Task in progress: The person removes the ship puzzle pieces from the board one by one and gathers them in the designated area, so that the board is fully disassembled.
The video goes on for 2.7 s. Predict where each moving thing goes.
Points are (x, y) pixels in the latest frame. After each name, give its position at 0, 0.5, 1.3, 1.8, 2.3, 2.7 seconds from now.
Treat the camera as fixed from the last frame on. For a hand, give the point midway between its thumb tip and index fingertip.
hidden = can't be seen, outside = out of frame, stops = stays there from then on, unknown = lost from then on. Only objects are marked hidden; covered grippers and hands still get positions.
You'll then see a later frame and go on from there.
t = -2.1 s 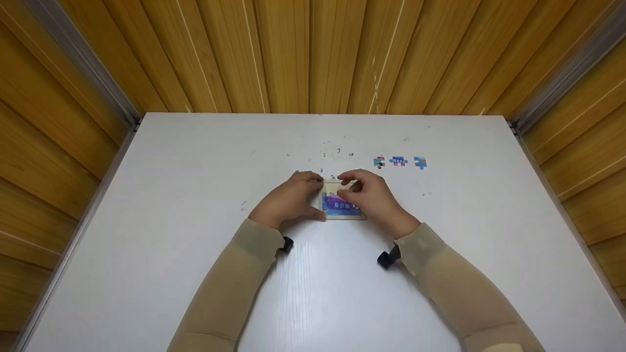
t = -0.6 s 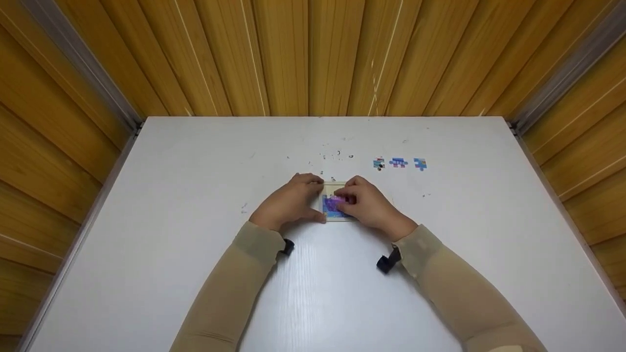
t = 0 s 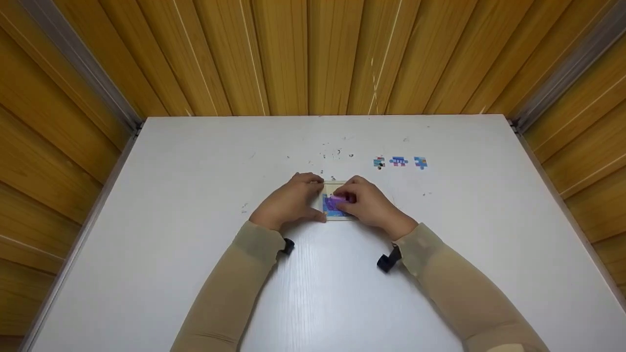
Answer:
right hand: (339, 203) (341, 203) (341, 203) (341, 202) (342, 198) (349, 191)

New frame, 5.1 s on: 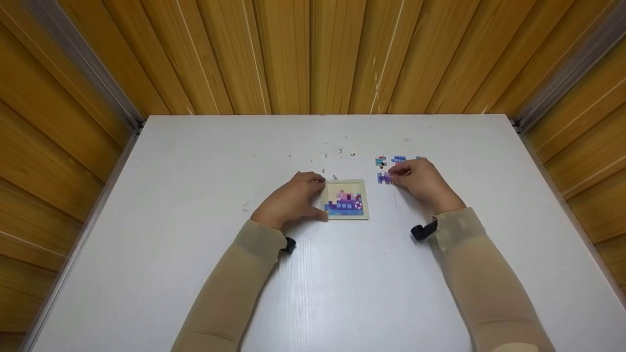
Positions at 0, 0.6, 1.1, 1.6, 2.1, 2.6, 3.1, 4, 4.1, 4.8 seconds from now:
right hand: (394, 180) (396, 178) (383, 174) (361, 179) (347, 196) stops

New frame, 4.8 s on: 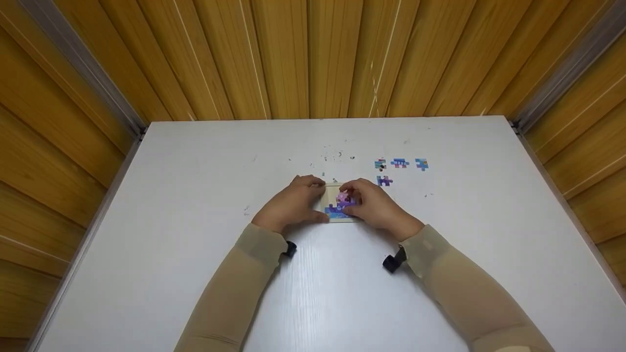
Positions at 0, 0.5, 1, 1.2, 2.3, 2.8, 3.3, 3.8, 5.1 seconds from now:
pink cross-shaped puzzle piece: (343, 198) (343, 199) (342, 198) (342, 196) (367, 175) (397, 173) (405, 175) stops
right hand: (347, 203) (346, 203) (348, 204) (348, 202) (375, 185) (403, 182) (411, 185) stops

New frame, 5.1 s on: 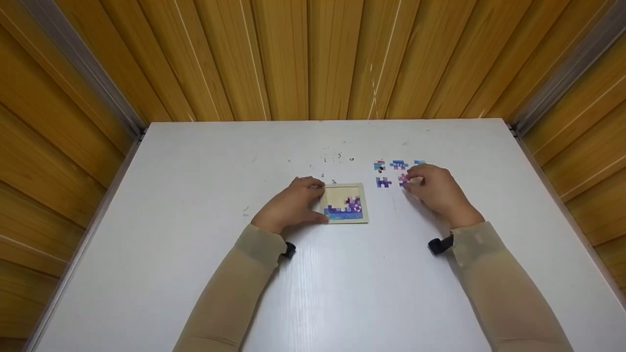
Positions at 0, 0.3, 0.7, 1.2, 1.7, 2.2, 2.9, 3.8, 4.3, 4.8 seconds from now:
right hand: (410, 186) (403, 180) (384, 177) (366, 183) (360, 193) (356, 202) stops

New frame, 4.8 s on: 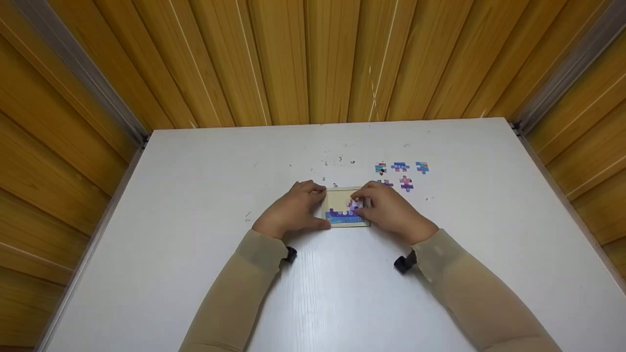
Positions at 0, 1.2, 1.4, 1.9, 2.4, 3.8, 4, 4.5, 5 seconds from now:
purple and magenta puzzle piece: (354, 204) (396, 179) (399, 175) (414, 179) (423, 180) (426, 184) (427, 184) (426, 185) hidden
right hand: (358, 208) (404, 183) (409, 177) (423, 179) (433, 179) (436, 182) (437, 182) (432, 176) (402, 172)

